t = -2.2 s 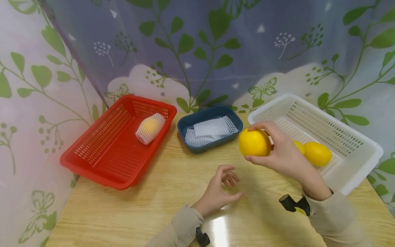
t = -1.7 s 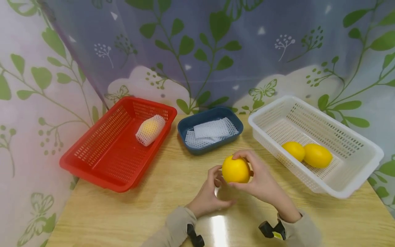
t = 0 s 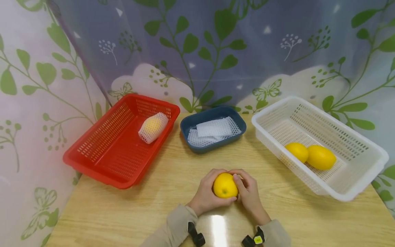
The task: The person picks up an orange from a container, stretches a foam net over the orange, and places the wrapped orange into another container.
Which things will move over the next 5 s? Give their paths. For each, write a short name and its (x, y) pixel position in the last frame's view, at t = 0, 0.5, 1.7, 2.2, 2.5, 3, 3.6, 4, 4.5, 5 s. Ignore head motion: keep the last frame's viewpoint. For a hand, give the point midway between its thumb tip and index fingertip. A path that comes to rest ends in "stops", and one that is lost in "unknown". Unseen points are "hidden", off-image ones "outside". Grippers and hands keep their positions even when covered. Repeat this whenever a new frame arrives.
white foam net: (214, 128) (214, 128) (214, 128) (211, 129) (210, 129) (210, 123) (215, 114) (221, 111) (222, 125) (217, 154)
left hand: (231, 183) (231, 182) (231, 182) (233, 186) (232, 186) (232, 186) (224, 174) (217, 162) (217, 151) (216, 153)
right hand: (230, 172) (230, 172) (223, 130) (218, 131) (220, 131) (222, 125) (226, 121) (231, 124) (230, 145) (228, 171)

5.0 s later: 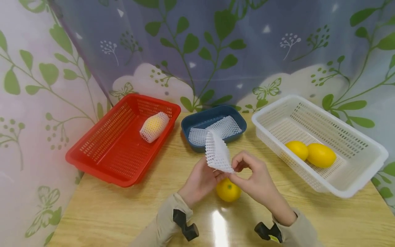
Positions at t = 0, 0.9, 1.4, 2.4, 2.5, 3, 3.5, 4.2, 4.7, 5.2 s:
orange: (228, 189) (228, 189) (228, 189) (228, 189) (228, 189) (228, 189) (228, 189) (229, 188) (229, 187) (221, 182)
white foam net: (218, 152) (221, 164) (213, 181) (228, 183) (228, 183) (230, 186) (229, 188) (229, 188) (229, 188) (222, 182)
left hand: (217, 151) (223, 158) unknown
right hand: (229, 169) (227, 178) (226, 175) (241, 168) (241, 167) (239, 168) (237, 172) (236, 171) (236, 170) (227, 169)

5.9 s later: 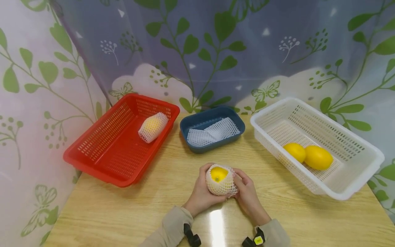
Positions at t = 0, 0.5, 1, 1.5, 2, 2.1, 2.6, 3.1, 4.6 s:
orange: (220, 180) (218, 180) (218, 180) (219, 179) (220, 179) (220, 179) (221, 178) (222, 176) (224, 172)
white foam net: (222, 183) (219, 182) (218, 182) (220, 182) (221, 184) (221, 184) (221, 183) (223, 181) (224, 175)
left hand: (221, 177) (218, 178) (219, 179) (222, 178) (220, 176) (220, 175) (219, 171) (216, 169) (213, 167)

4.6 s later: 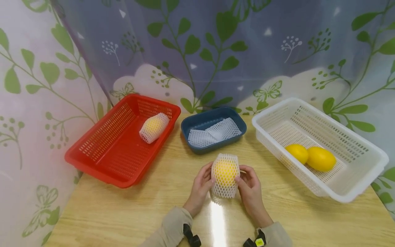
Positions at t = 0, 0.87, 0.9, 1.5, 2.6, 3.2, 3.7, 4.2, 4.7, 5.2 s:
orange: (225, 173) (216, 175) (216, 175) (206, 176) (132, 118) (129, 110) (135, 115) (138, 115) (135, 118) (135, 118)
white foam net: (225, 176) (217, 178) (217, 178) (206, 180) (129, 125) (129, 113) (136, 116) (137, 116) (134, 120) (134, 120)
left hand: (214, 168) (218, 170) (218, 170) (208, 169) (143, 115) (135, 108) (141, 115) (144, 112) (144, 110) (175, 106)
right hand: (235, 170) (227, 174) (227, 174) (224, 162) (163, 142) (159, 145) (159, 144) (159, 145) (161, 145) (176, 138)

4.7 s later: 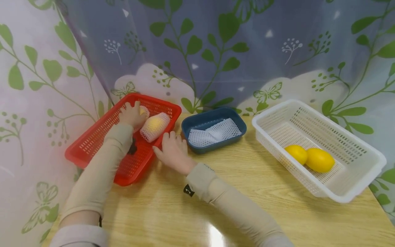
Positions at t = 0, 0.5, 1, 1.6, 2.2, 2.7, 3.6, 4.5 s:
orange: (296, 154) (296, 154) (296, 154) (296, 154) (296, 154) (295, 153) (299, 144) (280, 139)
left hand: (145, 109) (176, 105) (211, 115) (251, 120) (267, 143) (270, 148) (272, 149) (245, 183)
right hand: (162, 144) (176, 137) (215, 127) (270, 119) (286, 145) (283, 153) (289, 143) (270, 135)

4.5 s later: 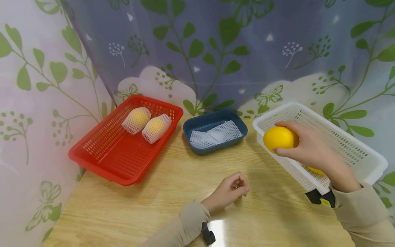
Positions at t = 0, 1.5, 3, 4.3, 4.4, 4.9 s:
orange: (280, 139) (230, 180) (227, 190) stops
white foam net: (225, 132) (225, 132) (225, 132) (216, 125) (217, 124) (221, 116)
left hand: (246, 185) (230, 181) (230, 188) stops
right hand: (271, 137) (227, 179) (224, 142) (222, 129) (223, 127) (230, 119)

